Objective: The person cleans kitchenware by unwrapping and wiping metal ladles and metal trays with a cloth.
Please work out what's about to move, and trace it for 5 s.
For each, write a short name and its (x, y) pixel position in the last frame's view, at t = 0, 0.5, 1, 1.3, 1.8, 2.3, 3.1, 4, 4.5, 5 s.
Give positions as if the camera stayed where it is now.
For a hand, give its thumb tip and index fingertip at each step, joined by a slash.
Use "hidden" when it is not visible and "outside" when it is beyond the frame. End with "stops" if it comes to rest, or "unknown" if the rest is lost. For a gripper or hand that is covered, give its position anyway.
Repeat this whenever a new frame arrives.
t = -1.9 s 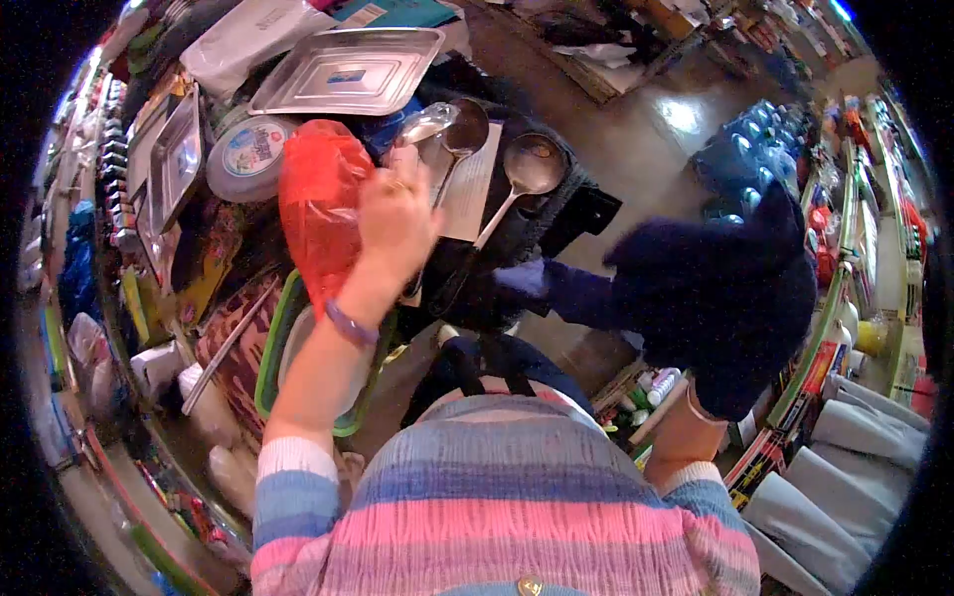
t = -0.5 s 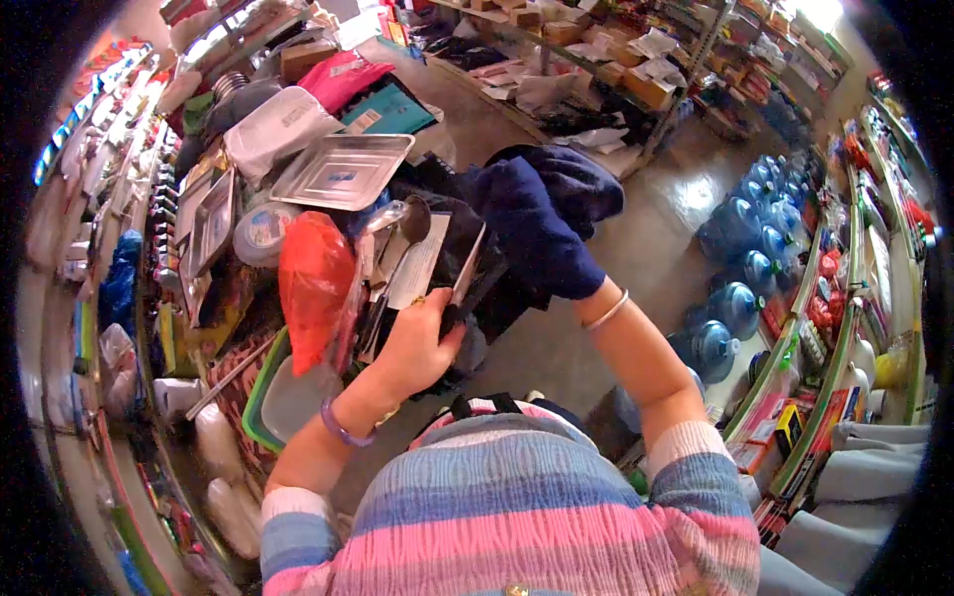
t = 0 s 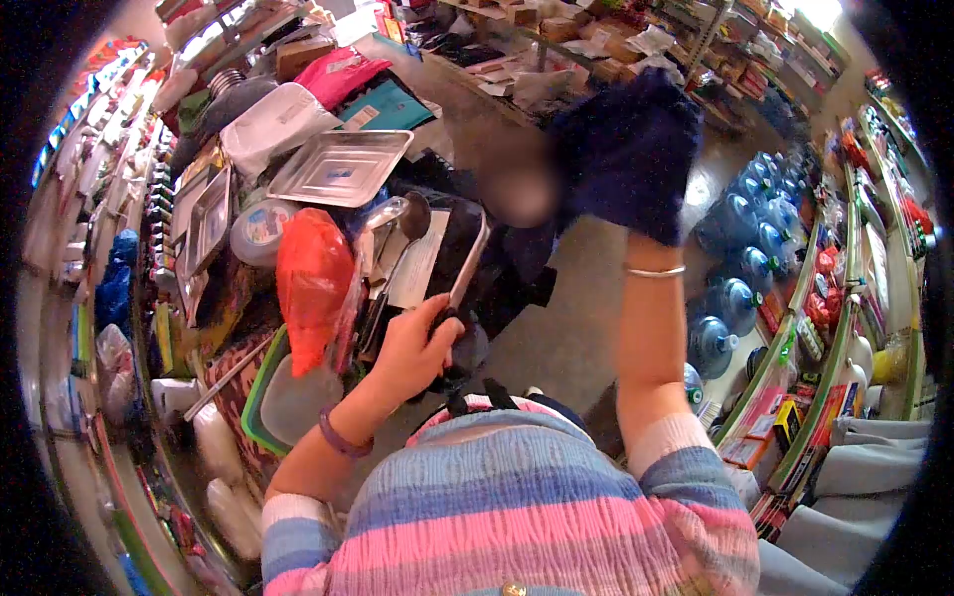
dark blue cloth: (619, 156) (593, 198) (574, 216) (558, 193) (537, 196) (544, 205) (578, 171) (505, 307) (479, 309) (502, 317)
black-handled steel ladle: (473, 256) (488, 242) (443, 187) (477, 191) (486, 232) (481, 241) (482, 259) (493, 293) (458, 223) (427, 239)
left hand: (454, 327)/(451, 298) (422, 294)/(428, 265) (436, 296)/(464, 243) (449, 296)/(496, 257) (468, 303)/(489, 282) (462, 308)/(474, 282) (436, 328)/(441, 314) (478, 349)/(481, 356) (446, 310)/(449, 306) (446, 247)/(458, 251)
right hand: (593, 107)/(595, 98) (535, 170)/(540, 142) (545, 198)/(545, 185) (522, 185)/(526, 164) (496, 154)/(497, 136) (520, 157)/(521, 141) (553, 172)/(541, 163) (515, 277)/(493, 274) (442, 304)/(447, 277) (482, 296)/(470, 291)

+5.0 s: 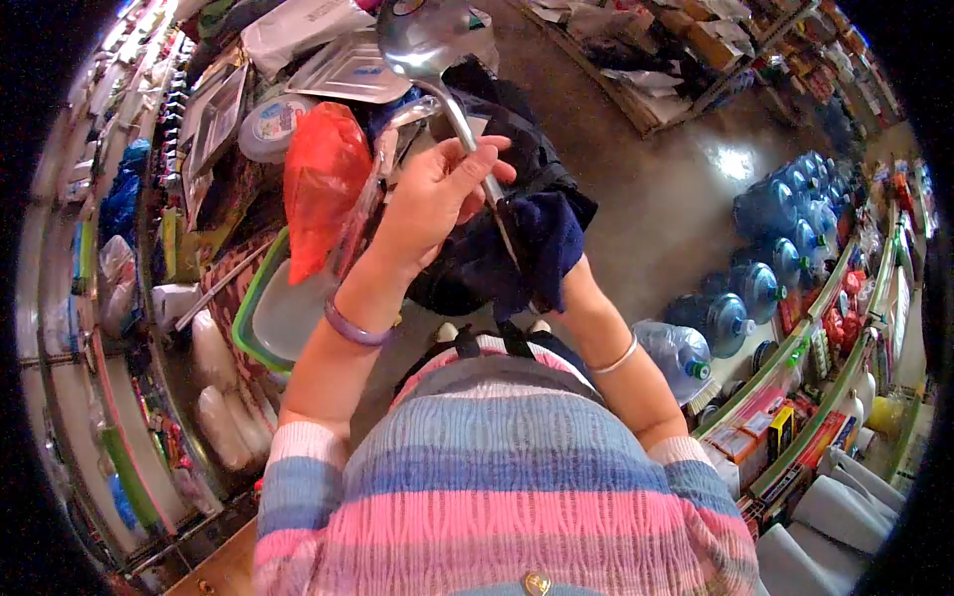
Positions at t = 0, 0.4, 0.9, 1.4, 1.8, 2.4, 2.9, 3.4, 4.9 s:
dark blue cloth: (540, 246) (519, 247) (543, 310) (636, 291) (645, 279) (706, 159) (589, 110) (624, 113) (742, 189)
black-handled steel ladle: (465, 134) (478, 129) (483, 135) (502, 174) (624, 219) stops
black-handled steel ladle: (418, 171) (418, 171) (418, 171) (418, 171) (418, 171) (433, 164) (495, 180) (516, 192) (615, 214)
left hand: (487, 149)/(500, 157) (504, 146)/(503, 163) (450, 127)/(459, 144) (473, 195)/(456, 192) (389, 226)/(379, 219) (411, 230)/(405, 202) (468, 289)/(464, 224) (490, 312)/(490, 244) (531, 263)/(562, 225)
right hand: (520, 217)/(505, 208) (496, 253)/(497, 212) (534, 301)/(531, 281) (628, 284)/(628, 257) (667, 261)/(662, 237) (743, 196)/(764, 146) (585, 131)/(580, 89) (623, 89)/(623, 54) (738, 175)/(743, 145)

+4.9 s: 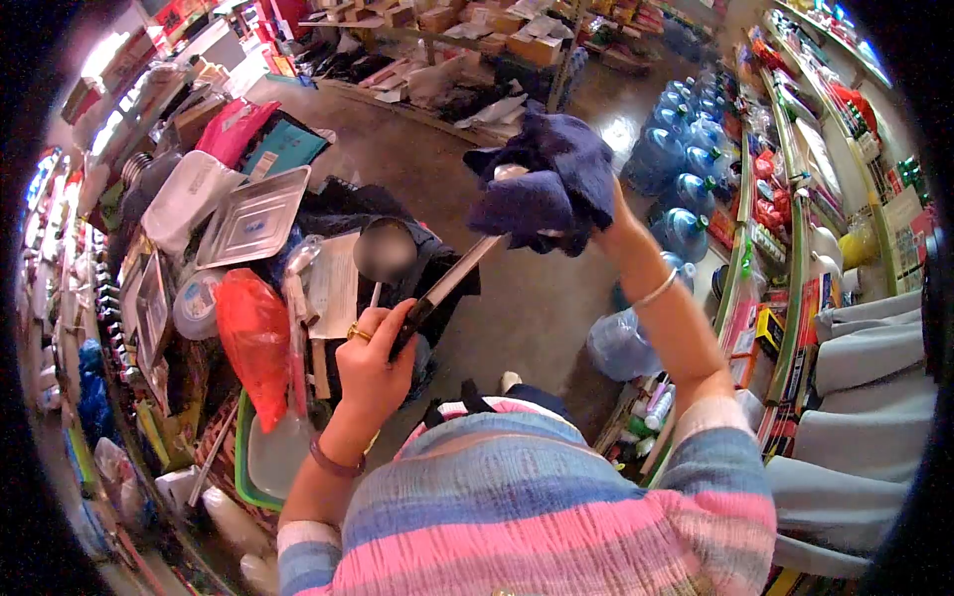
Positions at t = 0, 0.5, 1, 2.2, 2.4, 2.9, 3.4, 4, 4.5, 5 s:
dark blue cloth: (544, 182) (521, 188) (489, 229) (485, 211) (483, 207) (484, 222) (458, 257) (427, 305) (396, 329) (373, 338)
black-handled steel ladle: (465, 264) (458, 277) (440, 241) (422, 245) (427, 235) (427, 252) (419, 220) (392, 266) (343, 295) (337, 262)
left hand: (408, 339)/(409, 301) (390, 339)/(396, 302) (410, 351)/(445, 316) (393, 353)/(391, 325) (395, 356)/(392, 329) (400, 364)/(394, 334) (356, 349)/(336, 314) (339, 413)/(323, 391) (345, 401)/(312, 393) (327, 363)/(323, 342)
right hand: (533, 174)/(527, 146) (512, 167)/(495, 150) (436, 234)/(429, 198) (440, 189)/(442, 172) (436, 189)/(439, 165) (440, 209)/(435, 186) (426, 241)/(396, 220) (382, 329)/(366, 307) (348, 338)/(331, 315) (331, 357)/(314, 324)

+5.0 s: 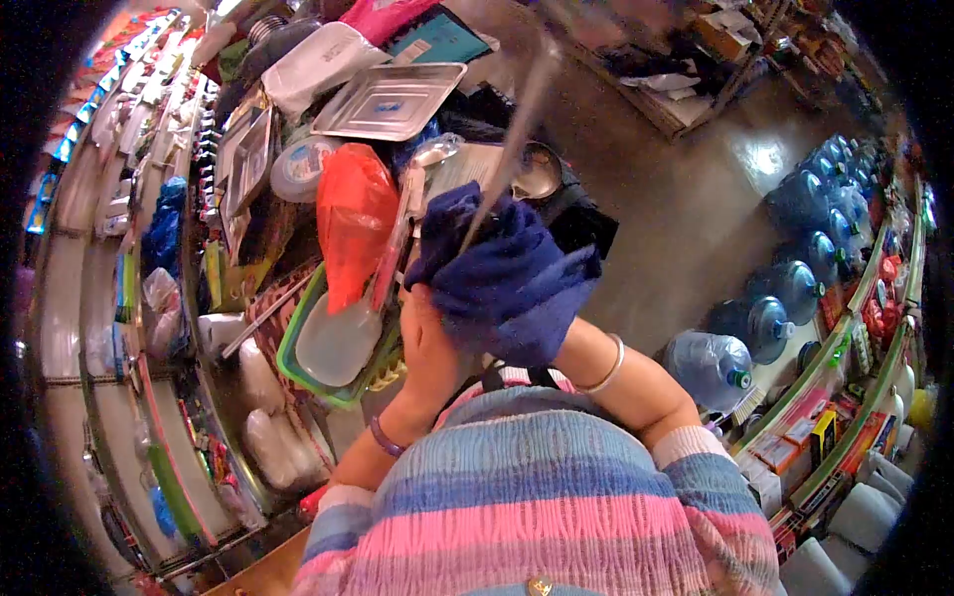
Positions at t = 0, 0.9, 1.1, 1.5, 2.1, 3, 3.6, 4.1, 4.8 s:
dark blue cloth: (504, 280) (557, 334) (555, 329) (524, 327) (578, 326) (575, 314) (480, 337) (597, 323) (626, 363)
black-handled steel ladle: (499, 179) (444, 232) (465, 225) (457, 209) (451, 218) stops
plastic-wrapped ladle with red handle: (405, 209) (405, 209) (405, 209) (405, 209) (379, 224) (325, 200) (305, 167) (444, 183) (366, 332)
left hand: (436, 285)/(438, 257) (452, 220)/(468, 241) (476, 244)/(487, 260) (464, 236)/(466, 246) (388, 273)/(374, 268) (349, 256)/(359, 248) (400, 280)/(425, 248) (304, 228)/(332, 176) (286, 230)/(356, 174)
right hand: (445, 282)/(439, 238) (513, 329)/(511, 298) (511, 333)/(506, 299) (487, 334)/(488, 310) (550, 337)/(542, 312) (550, 312)/(542, 281) (408, 295)/(414, 275) (532, 283)/(535, 277) (571, 372)/(564, 340)

